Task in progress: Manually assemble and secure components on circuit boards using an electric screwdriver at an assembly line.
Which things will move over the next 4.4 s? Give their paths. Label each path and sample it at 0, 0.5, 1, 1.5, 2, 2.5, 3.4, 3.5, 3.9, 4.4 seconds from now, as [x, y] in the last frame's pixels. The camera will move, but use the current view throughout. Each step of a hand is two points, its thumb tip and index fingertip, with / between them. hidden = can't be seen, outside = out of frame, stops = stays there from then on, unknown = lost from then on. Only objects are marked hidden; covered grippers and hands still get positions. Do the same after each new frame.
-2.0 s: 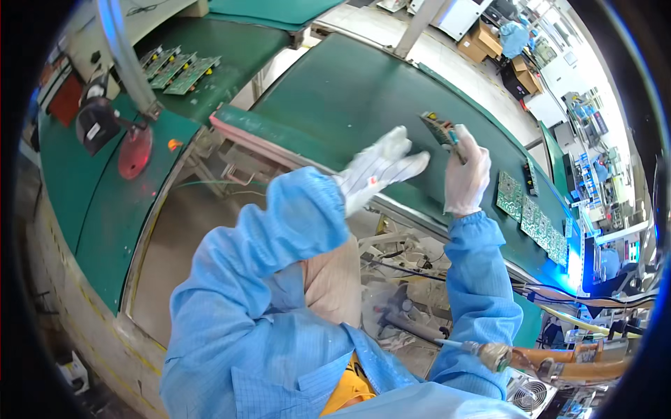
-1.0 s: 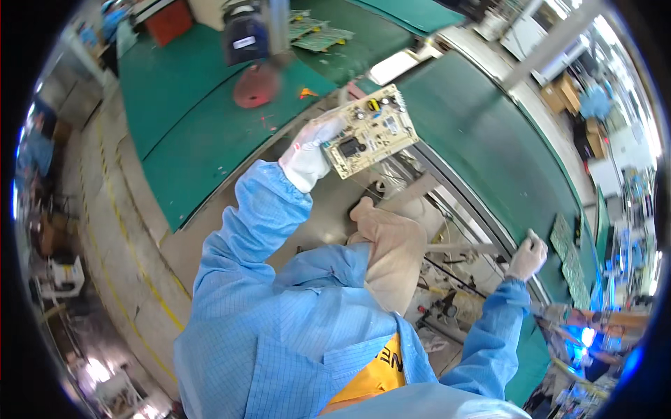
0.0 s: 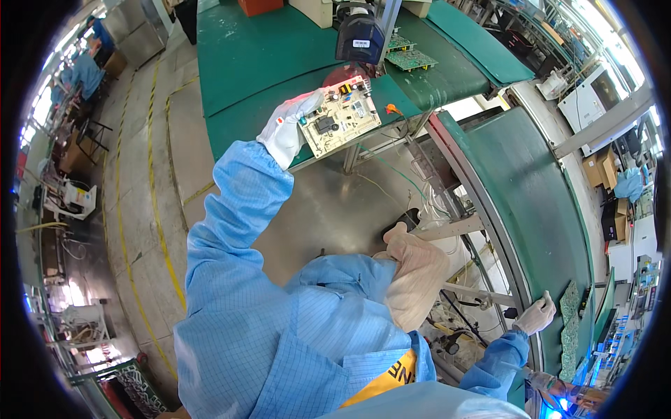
cream and green circuit board: [339, 116] [441, 98] [436, 77] [414, 65] stops
cream and green circuit board: [585, 301] [585, 301] [585, 301] [585, 301] [585, 301] [586, 290] [533, 264] [526, 263] [477, 204] [352, 119]
left hand: [314, 94]/[332, 95] [441, 86]/[441, 80] [430, 90]/[437, 77] [491, 135]/[492, 107] [522, 265]/[536, 243] [520, 266]/[534, 244] [531, 245]/[534, 238] [520, 241]/[524, 241] [465, 189]/[473, 178] [335, 102]/[345, 101]
right hand: [544, 300]/[547, 294] [543, 301]/[544, 297] [542, 301]/[543, 297] [542, 297]/[541, 297] [580, 314]/[584, 321] [579, 308]/[577, 309] [557, 279]/[548, 274] [569, 269]/[553, 261] [548, 287]/[544, 290] [549, 289]/[545, 293]

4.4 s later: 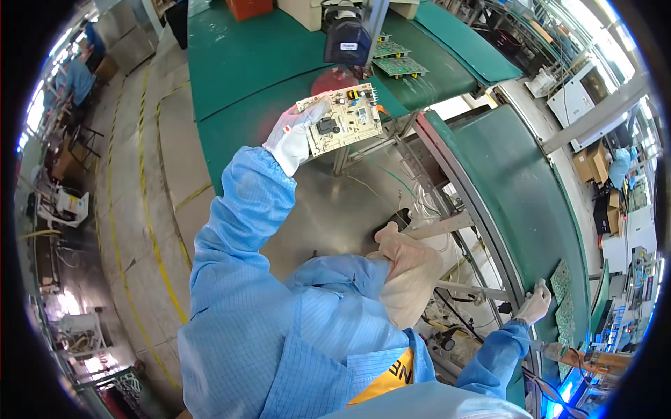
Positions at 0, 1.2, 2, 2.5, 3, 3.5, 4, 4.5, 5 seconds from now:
cream and green circuit board: [341, 118] [437, 99] [421, 78] [412, 67] stops
cream and green circuit board: [560, 280] [560, 280] [560, 280] [560, 280] [556, 269] [543, 239] [516, 194] [384, 142] [326, 110]
orange dispenser tool with blue tip: [587, 359] [587, 359] [587, 359] [587, 359] [587, 359] [587, 359] [587, 359] [566, 369] [571, 354]
left hand: [324, 102]/[334, 101] [438, 88]/[441, 84] [418, 93]/[416, 82] [428, 90]/[422, 69] [496, 186]/[510, 165] [529, 248]/[546, 239] [509, 188]/[515, 191] [371, 142]/[381, 123] [311, 105]/[323, 103]
right hand: [543, 279]/[540, 283] [543, 284]/[540, 286] [539, 288]/[539, 286] [549, 288]/[550, 288] [549, 290]/[558, 278] [537, 260]/[562, 254] [572, 387]/[593, 347] [566, 360]/[577, 341] [563, 341]/[571, 327]

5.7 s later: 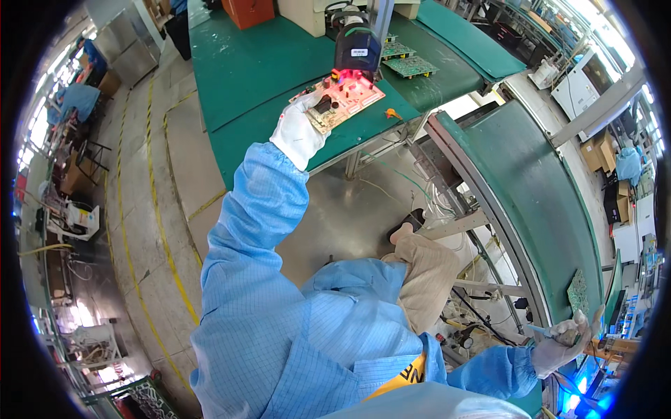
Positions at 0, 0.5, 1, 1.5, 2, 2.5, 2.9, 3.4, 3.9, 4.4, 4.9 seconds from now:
cream and green circuit board: [338, 101] [427, 170] [499, 284] [504, 296] [505, 295] [496, 296] [494, 297] [492, 292] [493, 284] [487, 280] [481, 264]
orange dispenser tool with blue tip: [593, 341] [601, 332] [600, 301] [592, 307] stops
left hand: [317, 92]/[323, 87] [423, 162]/[434, 154] [494, 269]/[503, 267] [499, 293]/[507, 275] [495, 302]/[509, 274] [483, 292]/[498, 276] [487, 281]/[493, 275] [472, 289]/[486, 269] [481, 263]/[487, 260] [470, 254]/[476, 255] [469, 255]/[478, 256]
right hand: [579, 330]/[592, 316] [594, 316]/[602, 290] [604, 290]/[597, 251] [597, 305]/[592, 269] [600, 313]/[592, 275] [595, 304]/[593, 274] [606, 317]/[599, 285] [597, 312]/[596, 283] [601, 321]/[596, 292] [594, 316]/[592, 292] [601, 324]/[591, 303]

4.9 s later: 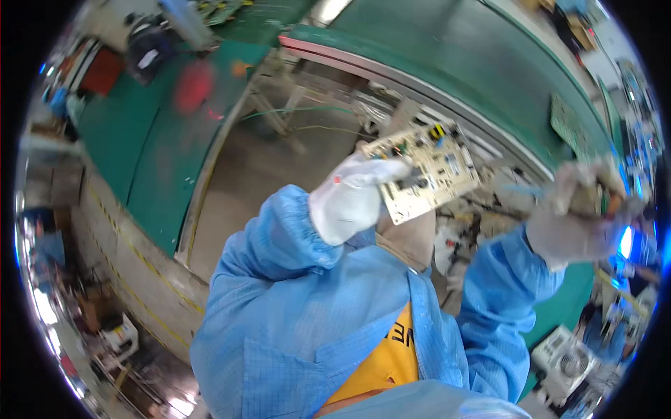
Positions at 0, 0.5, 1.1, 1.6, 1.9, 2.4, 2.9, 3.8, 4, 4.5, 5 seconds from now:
cream and green circuit board: [421, 172] [387, 116] [274, 4] [240, 11] stops
cream and green circuit board: [566, 120] [566, 120] [566, 120] [556, 116] [543, 106] [484, 58] [266, 91] [203, 105] [200, 97] [243, 97] [455, 190]
orange dispenser tool with blue tip: [608, 203] [639, 225] [629, 278] [629, 278] [629, 278] [629, 278] [624, 274] [620, 255] [622, 254] [636, 261] [633, 228]
left hand: [402, 166]/[417, 161] [373, 123]/[393, 97] [272, 23]/outside [312, 14]/outside [476, 86]/[487, 51] [487, 52]/[486, 45] [239, 100]/[232, 72] [171, 118]/[181, 105] [165, 112]/[170, 102] [215, 107]/[226, 86] [450, 202]/[458, 171]
right hand: [633, 209]/[609, 179] [622, 205]/[607, 187] [621, 186]/[589, 173] [566, 146]/[566, 122] [554, 129]/[552, 108] [635, 174]/[611, 134] [609, 233]/[610, 196] [621, 211]/[611, 177] [621, 209]/[610, 175] [615, 205]/[607, 163] [624, 174]/[588, 116]

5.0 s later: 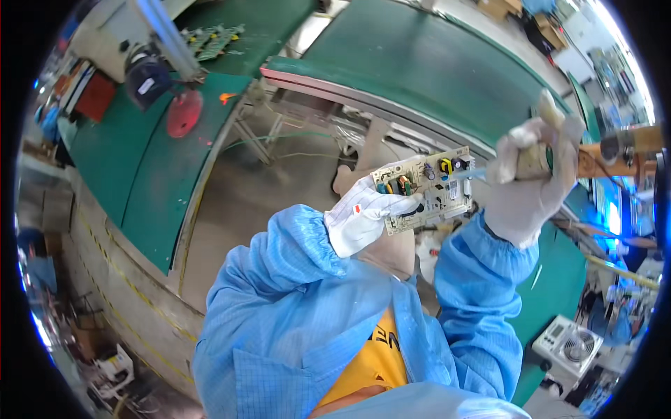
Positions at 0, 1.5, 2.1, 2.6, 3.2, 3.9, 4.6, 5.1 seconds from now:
cream and green circuit board: [424, 191] [428, 210] [423, 207] [421, 202] [412, 193] [386, 142] [242, 41] [230, 42]
cream and green circuit board: [545, 130] [545, 130] [545, 130] [545, 130] [545, 130] [545, 130] [545, 130] [514, 101]
orange dispenser tool with blue tip: [577, 160] [557, 166] [561, 172] [562, 172] [566, 184] [591, 203] [598, 247] [598, 247]
left hand: [417, 199]/[425, 173] [413, 201]/[427, 192] [406, 200]/[414, 190] [401, 188]/[408, 183] [380, 173]/[403, 172] [375, 142]/[390, 131] [230, 61]/[226, 40] [393, 68]/[398, 45]
right hand: [579, 138]/[535, 97] [565, 146]/[555, 116] [581, 168]/[548, 128] [586, 176]/[552, 133] [576, 174]/[552, 137] [603, 215]/[583, 179] [551, 155]/[555, 134] [530, 126]/[530, 120]

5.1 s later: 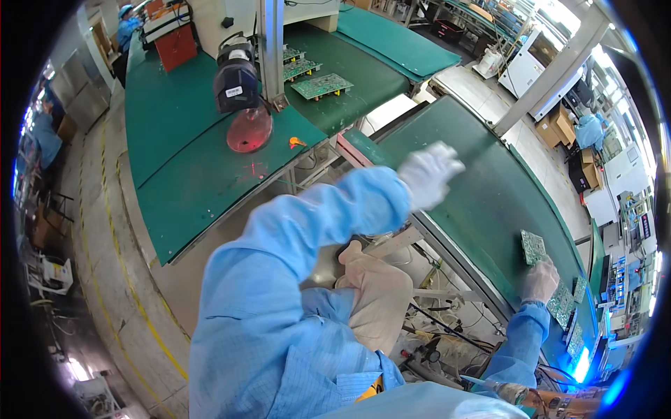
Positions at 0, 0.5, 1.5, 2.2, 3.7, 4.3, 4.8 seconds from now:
cream and green circuit board: [534, 249] [524, 249] [457, 180] [248, 173] [314, 204] [441, 326] [443, 330]
orange dispenser tool with blue tip: [540, 400] [540, 400] [540, 400] [567, 341] [567, 347] [550, 334] [543, 338]
left hand: [446, 185]/[460, 165] [497, 247]/[514, 220] [447, 166]/[456, 165] [241, 181]/[252, 169] [303, 197]/[320, 190] [414, 314]/[424, 309] [414, 328]/[427, 320]
right hand: [538, 268]/[540, 262] [524, 249]/[530, 248] [561, 418]/[588, 350] [566, 324]/[568, 294] [561, 326]/[561, 297] [570, 314]/[549, 271] [554, 321]/[543, 289]

